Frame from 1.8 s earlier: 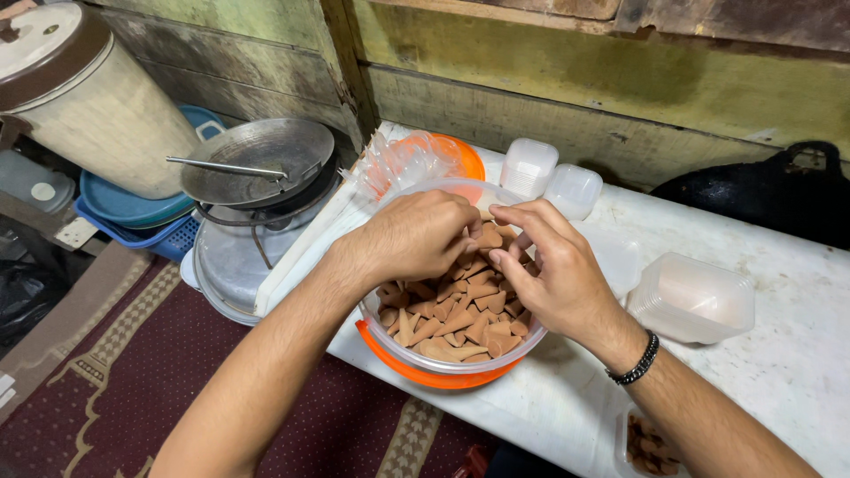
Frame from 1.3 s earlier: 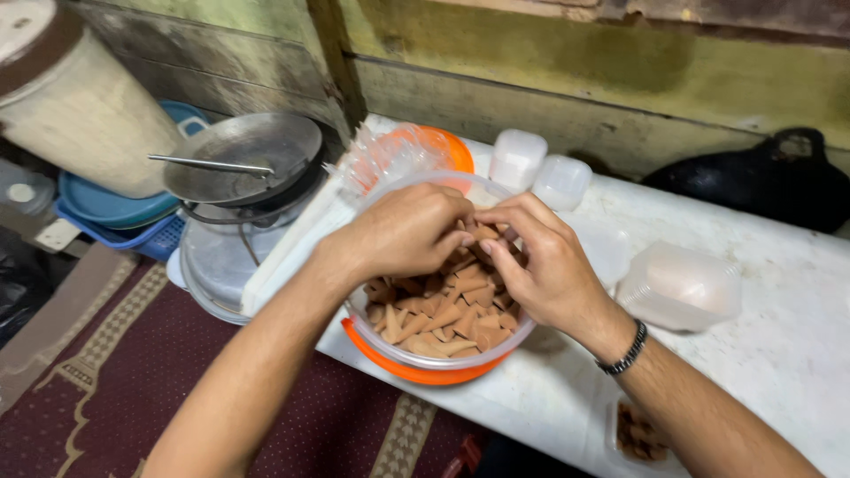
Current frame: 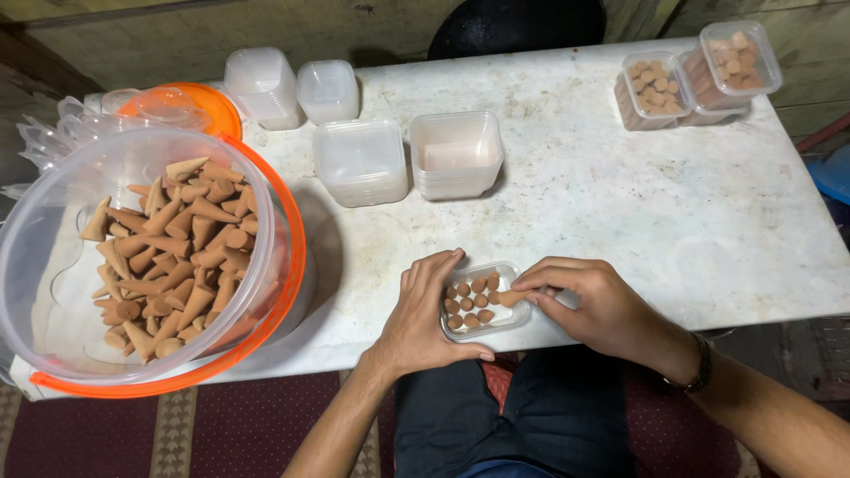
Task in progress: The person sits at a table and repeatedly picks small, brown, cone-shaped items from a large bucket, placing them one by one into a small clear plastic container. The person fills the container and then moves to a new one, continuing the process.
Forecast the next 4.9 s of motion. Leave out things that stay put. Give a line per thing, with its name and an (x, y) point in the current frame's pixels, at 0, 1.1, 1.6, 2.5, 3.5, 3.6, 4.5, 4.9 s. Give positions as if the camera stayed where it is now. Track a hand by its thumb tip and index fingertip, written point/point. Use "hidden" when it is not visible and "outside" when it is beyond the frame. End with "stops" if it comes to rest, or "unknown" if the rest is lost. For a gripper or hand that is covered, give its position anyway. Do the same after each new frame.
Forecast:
small brown cone: (511, 297) (495, 296) stops
left hand: (494, 359)/(462, 254) (490, 344)/(465, 253) (491, 341)/(465, 253) (491, 340)/(465, 253) (491, 339)/(465, 253) (492, 339)/(466, 253) (490, 341)/(466, 254) (493, 351)/(464, 255)
right hand: (529, 295)/(512, 292) (501, 308)/(501, 311) (505, 304)/(506, 309) (507, 314)/(508, 311) (501, 312)/(503, 317) (501, 313)/(503, 318) (503, 309)/(506, 319) (512, 300)/(511, 308)

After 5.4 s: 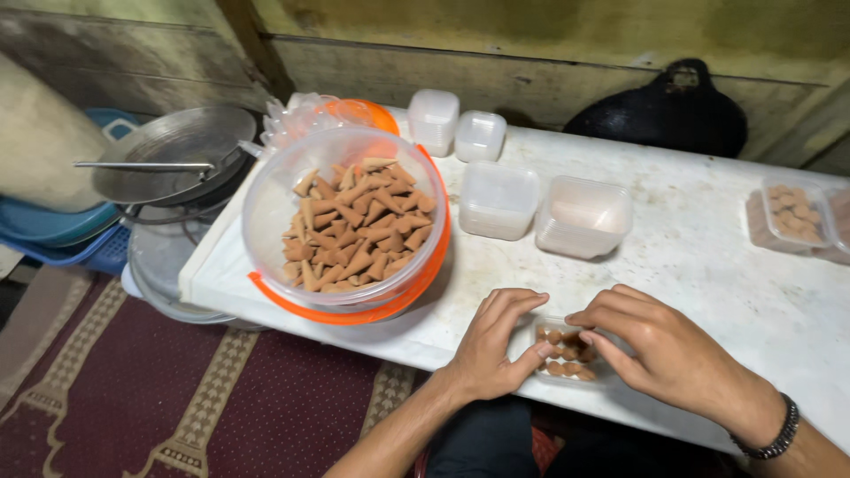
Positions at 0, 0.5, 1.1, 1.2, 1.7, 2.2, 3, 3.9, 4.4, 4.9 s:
small brown cone: hidden hidden hidden hidden hidden (481, 275) (624, 337) (599, 341) stops
left hand: (549, 345)/(546, 300) (368, 261)/(382, 242) (332, 212)/(333, 205) (333, 215)/(332, 203) (312, 216)/(310, 207) (453, 282)/(454, 276) (607, 343)/(605, 340) (587, 399)/(600, 316) stops
right hand: (582, 338)/(564, 324) (452, 251)/(440, 239) (371, 179)/(352, 171) (369, 182)/(352, 174) (374, 170)/(356, 163) (530, 272)/(528, 266) (641, 347)/(639, 334) (604, 354)/(603, 353) (600, 350)/(602, 350) (605, 351)/(606, 343)

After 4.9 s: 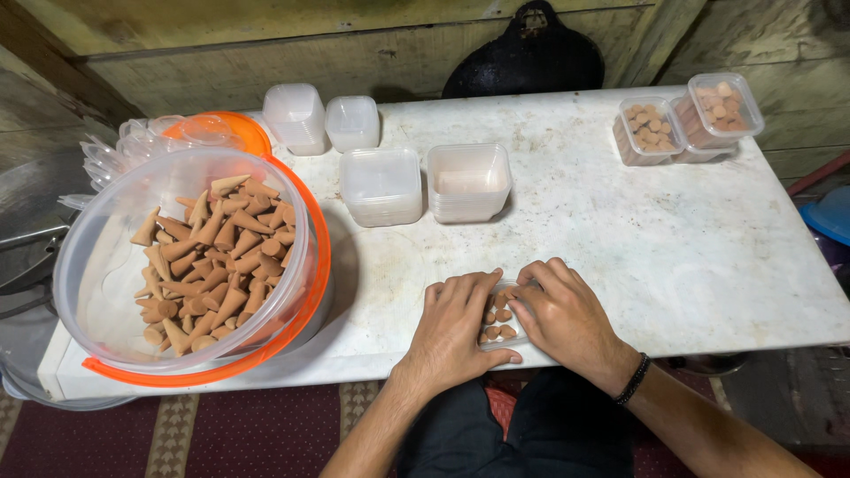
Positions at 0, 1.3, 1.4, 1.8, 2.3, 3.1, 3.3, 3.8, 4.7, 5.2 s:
small brown cone: hidden hidden hidden hidden (264, 185) (445, 261) (512, 286) (554, 292) (516, 314) (515, 313)
left hand: (511, 358)/(501, 272) (225, 269)/(229, 252) (183, 251)/(181, 232) (224, 200)/(233, 200) (246, 199)/(253, 192) (436, 285)/(432, 268) (511, 305)/(502, 294) (500, 342)/(475, 286) (509, 357)/(509, 288) (510, 356)/(509, 289)
right hand: (518, 305)/(518, 297) (290, 237)/(270, 233) (249, 221)/(231, 218) (240, 190)/(221, 187) (251, 187)/(230, 185) (480, 270)/(475, 247) (523, 292)/(513, 280) (561, 301)/(548, 286) (521, 320)/(525, 321) (518, 321)/(527, 325)

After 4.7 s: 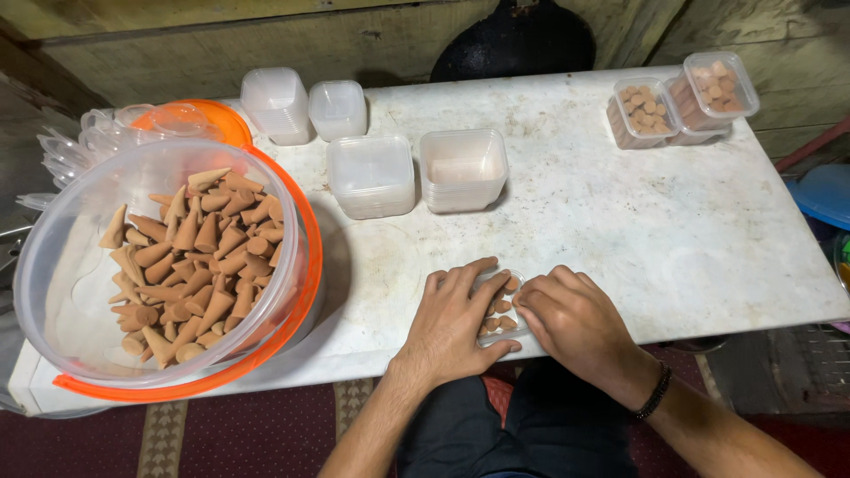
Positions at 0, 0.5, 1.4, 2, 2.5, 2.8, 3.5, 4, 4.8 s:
small brown cone: hidden hidden hidden hidden hidden hidden hidden (360, 294) (529, 303)
left hand: (510, 347)/(509, 277) (512, 346)/(508, 278) (511, 344)/(509, 291) (511, 350)/(504, 288) (390, 359)/(374, 301) (214, 310)/(208, 285) (247, 255)/(245, 250) (331, 306)/(347, 295) (512, 323)/(504, 295)
right hand: (521, 309)/(525, 310) (517, 310)/(526, 313) (519, 309)/(525, 304) (542, 296)/(542, 287) (455, 310)/(454, 290) (336, 302)/(323, 292) (299, 246)/(248, 272) (419, 297)/(400, 262) (548, 308)/(539, 293)

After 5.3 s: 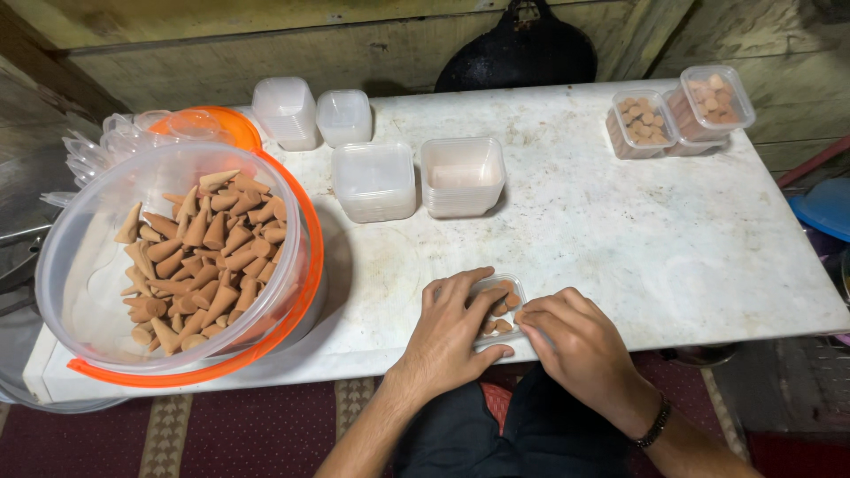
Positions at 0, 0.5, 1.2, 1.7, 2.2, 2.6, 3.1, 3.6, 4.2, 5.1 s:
left hand: (511, 354)/(508, 293) (508, 347)/(508, 293) (510, 347)/(506, 297) (511, 353)/(505, 299) (435, 331)/(425, 291) (200, 316)/(200, 297) (303, 230)/(267, 209) (300, 209)/(283, 196) (231, 193)/(223, 217) (519, 344)/(506, 311)
right hand: (522, 324)/(520, 318) (518, 321)/(518, 324) (518, 320)/(526, 326) (535, 318)/(539, 315) (460, 285)/(452, 270) (335, 262)/(283, 251) (345, 252)/(274, 251) (349, 251)/(276, 250) (309, 255)/(276, 253) (522, 324)/(525, 294)

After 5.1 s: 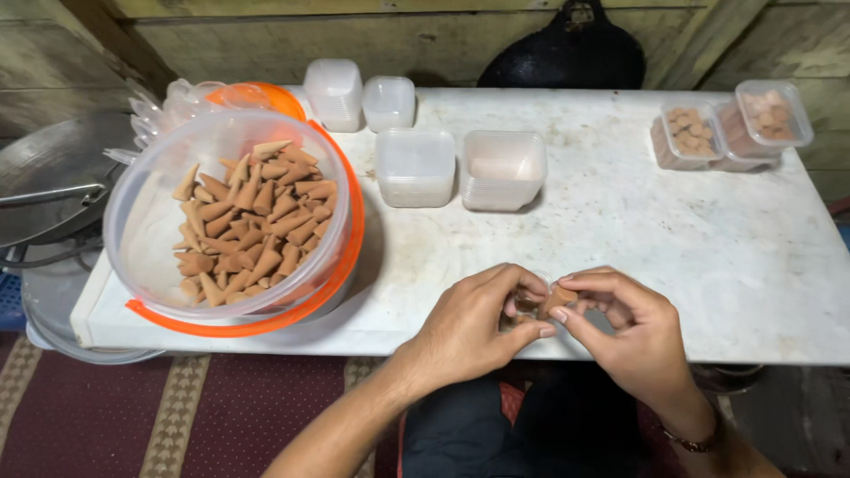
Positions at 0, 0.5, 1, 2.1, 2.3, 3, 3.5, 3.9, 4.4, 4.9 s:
small brown cone: (559, 297) (541, 294) (527, 290) (541, 290) (542, 293) (540, 293) (543, 295) hidden hidden hidden
left hand: (553, 331)/(541, 298) (531, 308)/(526, 297) (524, 342)/(501, 263) (524, 347)/(506, 266) (525, 347)/(507, 266) (526, 349)/(511, 270) (525, 349)/(510, 272) (415, 302)/(412, 264) (216, 201)/(223, 183) (250, 198)/(265, 180)
right hand: (554, 314)/(561, 284) (553, 298)/(542, 288) (536, 299)/(535, 296) (544, 293)/(546, 287) (549, 291)/(550, 284) (545, 293)/(542, 291) (553, 290)/(548, 292) (475, 235)/(460, 219) (316, 190)/(282, 182) (314, 197)/(287, 197)

